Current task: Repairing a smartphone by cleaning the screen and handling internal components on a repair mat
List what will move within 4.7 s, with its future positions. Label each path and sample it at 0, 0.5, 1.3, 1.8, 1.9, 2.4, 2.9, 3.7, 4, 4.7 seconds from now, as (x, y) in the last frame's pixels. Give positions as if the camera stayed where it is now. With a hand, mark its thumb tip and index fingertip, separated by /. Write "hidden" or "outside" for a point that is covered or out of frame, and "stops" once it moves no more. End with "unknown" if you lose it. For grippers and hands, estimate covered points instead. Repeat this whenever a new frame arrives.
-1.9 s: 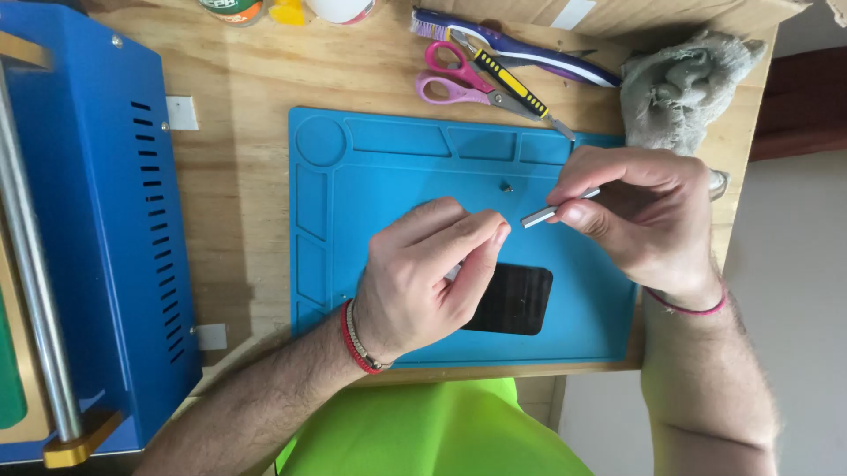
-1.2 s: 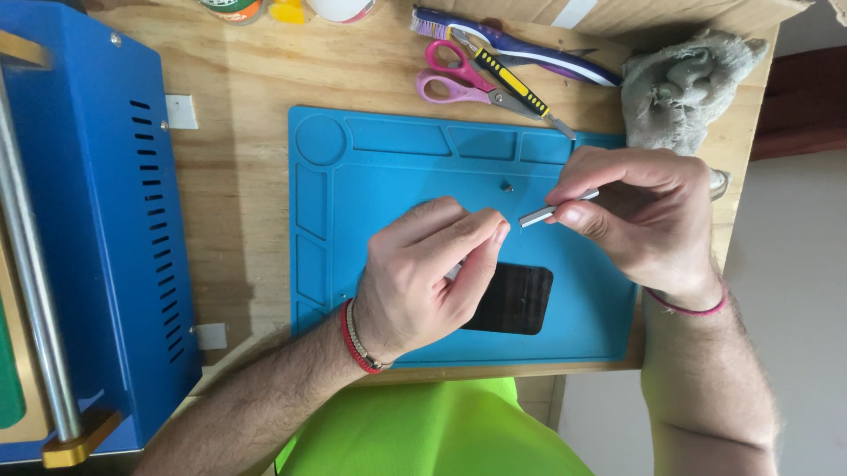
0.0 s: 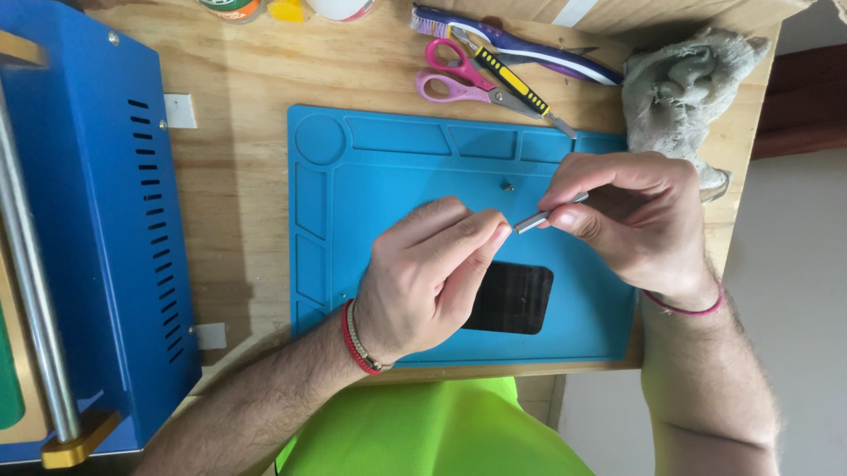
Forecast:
slim silver metal tube handle: (548, 213) (545, 213) (543, 211) (576, 166) (586, 158) (586, 154) (548, 194) (516, 209) (525, 197) (528, 200)
small white spool of thin wire: hidden hidden (457, 284) (480, 247) (481, 242) (459, 227) (425, 229) (415, 229) stops
left hand: (499, 234)/(505, 227) (499, 233)/(504, 227) (450, 245)/(463, 247) (526, 254)/(490, 190) (531, 251)/(505, 205) (496, 215)/(500, 216) (469, 195)/(467, 220) (456, 190)/(454, 216) stops
right hand: (555, 220)/(549, 204) (550, 221)/(542, 202) (548, 215)/(541, 202) (596, 154)/(575, 152) (608, 147)/(586, 145) (610, 143)/(588, 142) (552, 198)/(547, 183) (529, 217)/(521, 199) (542, 207)/(529, 185) (545, 206)/(532, 190)

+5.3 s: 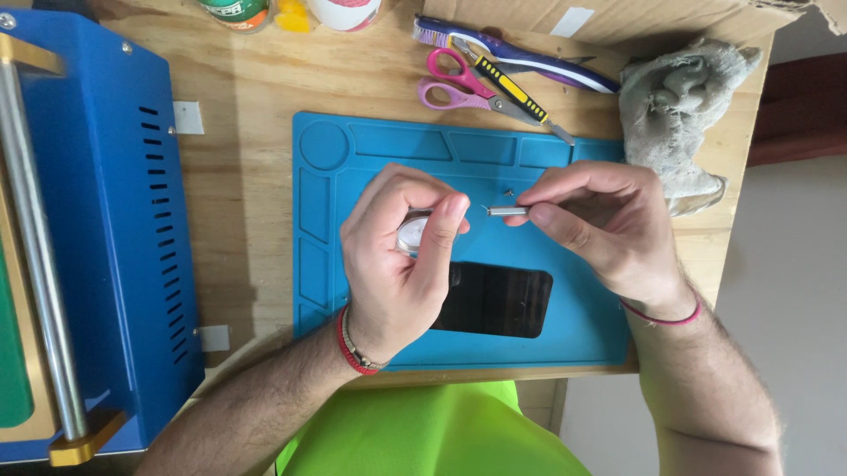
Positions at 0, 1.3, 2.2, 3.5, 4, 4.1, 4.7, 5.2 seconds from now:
slim silver metal tube handle: (519, 212) (508, 216) (515, 211) (623, 259) (636, 252) (650, 240) (630, 255) (638, 260)
small white spool of thin wire: (416, 233) (413, 233) (423, 245) (436, 228) (440, 236) stops
left hand: (452, 194)/(454, 220) (451, 194)/(449, 220) (458, 215)/(458, 227) (483, 198)/(476, 223) stops
right hand: (532, 217)/(526, 202) (522, 216)/(510, 211) (538, 209)/(517, 204) (511, 240)/(605, 256) (522, 236)/(616, 251) (539, 236)/(622, 238) (510, 246)/(610, 258) (521, 245)/(617, 256)

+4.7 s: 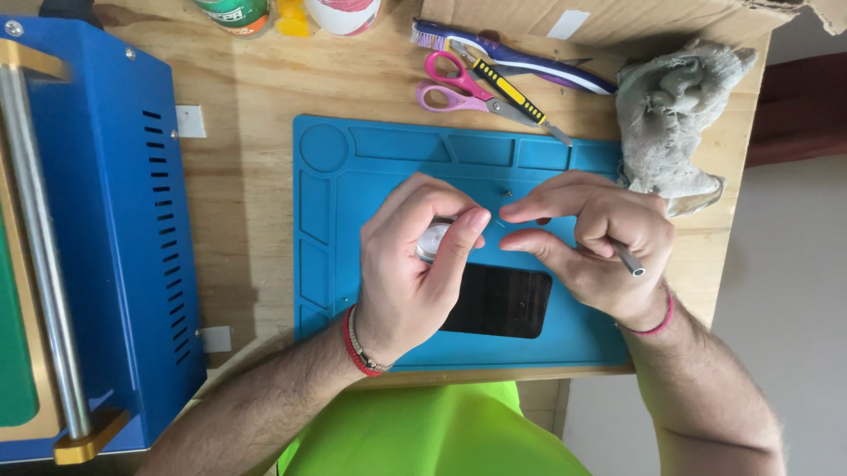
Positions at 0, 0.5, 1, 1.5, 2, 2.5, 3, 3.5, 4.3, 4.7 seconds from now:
slim silver metal tube handle: (626, 257) (634, 261) (628, 272) (641, 268) (639, 212) (620, 187) (614, 186) (611, 190) (546, 189) (566, 203)
left hand: (479, 208)/(478, 232) (478, 206)/(474, 229) (484, 210)/(482, 236) (495, 222)/(490, 238) (482, 208)/(478, 227) (490, 225)/(491, 186) (507, 239)/(508, 232) (500, 240)/(506, 237) (492, 215)/(488, 225) (510, 233)/(504, 239)
right hand: (508, 248)/(607, 259) (519, 248)/(614, 258) (509, 245)/(608, 266) (527, 234)/(617, 264) (533, 229)/(609, 230) (525, 226)/(605, 214) (526, 231)/(604, 215) (523, 235)/(600, 220) (548, 201)/(552, 180) (583, 200)/(575, 193)

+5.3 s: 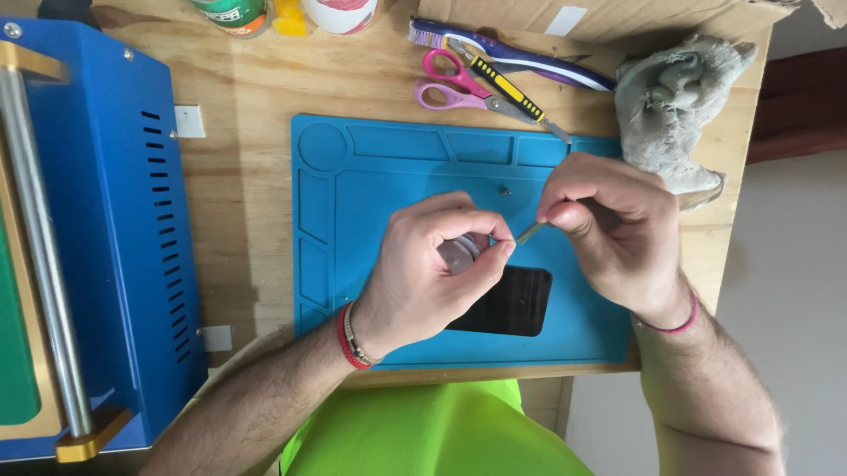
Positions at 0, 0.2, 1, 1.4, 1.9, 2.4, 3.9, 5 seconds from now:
slim silver metal tube handle: (535, 229) (546, 206) (540, 204) (539, 203) (551, 207) (540, 212) (533, 202) (528, 206)
small white spool of thin wire: (458, 253) (446, 245) (440, 241) (438, 242) (449, 247) (448, 247) (433, 245) (443, 243)
left hand: (512, 241)/(509, 251) (503, 228)/(503, 236) (499, 222)/(496, 233) (496, 221)/(497, 229) (503, 233)/(501, 241) (502, 229)/(501, 237) (500, 228)/(495, 202) (527, 256)/(491, 202)
right hand: (556, 214)/(543, 219) (570, 184)/(556, 192) (567, 186)/(553, 192) (564, 189)/(551, 191) (577, 191)/(561, 200) (560, 200)/(551, 206) (552, 193)/(538, 189) (545, 198)/(533, 197)

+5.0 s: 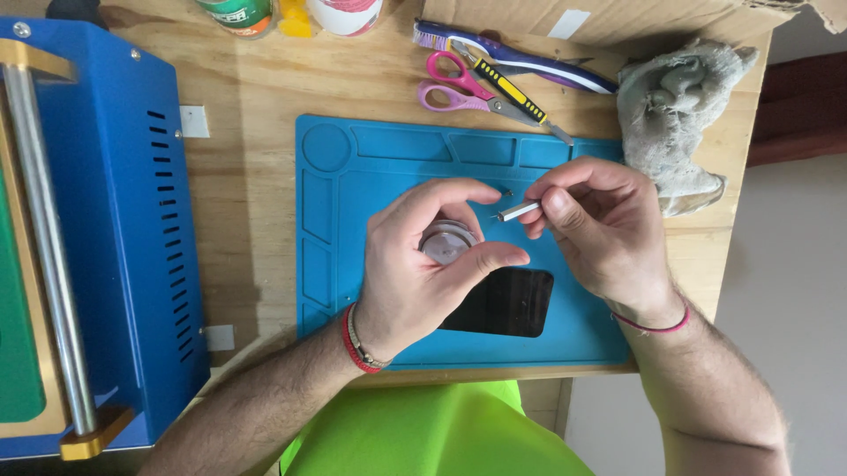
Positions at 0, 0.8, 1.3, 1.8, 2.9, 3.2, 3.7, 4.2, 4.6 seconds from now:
slim silver metal tube handle: (531, 206) (485, 233) (484, 243) (479, 227) (486, 217) (488, 218) (486, 223) (486, 222) (459, 211)
small white spool of thin wire: (446, 242) (448, 251) (459, 259) (455, 244) hidden hidden hidden hidden hidden
small metal screw tip: (508, 193) (508, 193) (508, 193) (507, 195) (493, 216) (499, 220) (497, 225) stops
left hand: (530, 255)/(495, 202) (513, 230)/(505, 214) (510, 231)/(506, 223) (500, 221)/(494, 220) (484, 215)/(469, 238) (481, 209)/(472, 229) (479, 214)/(467, 249) (483, 217)/(475, 233) (480, 210)/(474, 222)
right hand: (547, 198)/(535, 197) (536, 190)/(526, 189) (541, 226)/(527, 211) (514, 187)/(512, 191) (500, 230)/(502, 218) (499, 233)/(505, 223) (498, 242)/(505, 229) (498, 236)/(503, 225) (487, 244)/(499, 219)

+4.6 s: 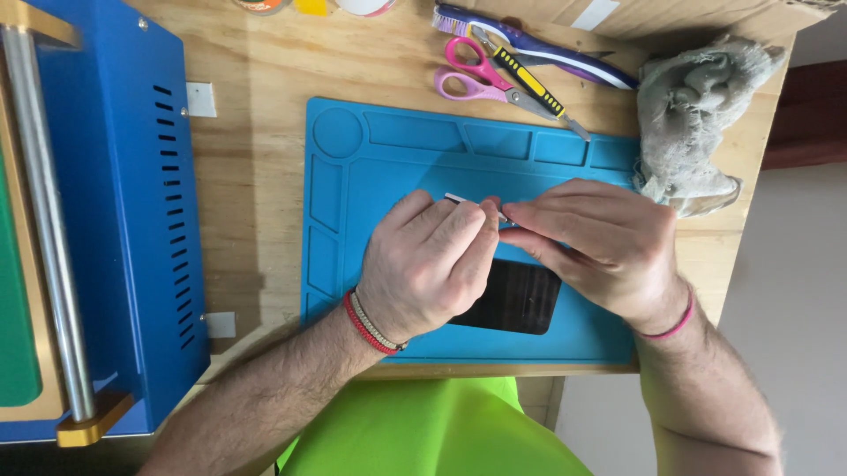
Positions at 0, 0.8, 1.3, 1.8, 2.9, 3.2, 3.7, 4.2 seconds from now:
slim silver metal tube handle: (474, 206) (509, 168) (508, 190) (520, 202) (523, 197) (525, 204) (517, 194) (507, 191)
small metal screw tip: (511, 223) (534, 189) (530, 197) (536, 206) (536, 197) (547, 205) (541, 197) (548, 194)
left hand: (496, 206)/(489, 218) (528, 213)/(488, 163) (481, 192)/(508, 182) (499, 196)/(517, 191) (500, 192)/(517, 189) (494, 201)/(523, 192) (501, 192)/(508, 191) (507, 195)/(504, 178)
right hand: (500, 241)/(514, 216) (522, 195)/(542, 192) (523, 206)/(536, 190) (526, 218)/(534, 198) (524, 207)/(535, 194) (534, 209)/(545, 201) (529, 208)/(539, 194) (539, 203)/(545, 190)

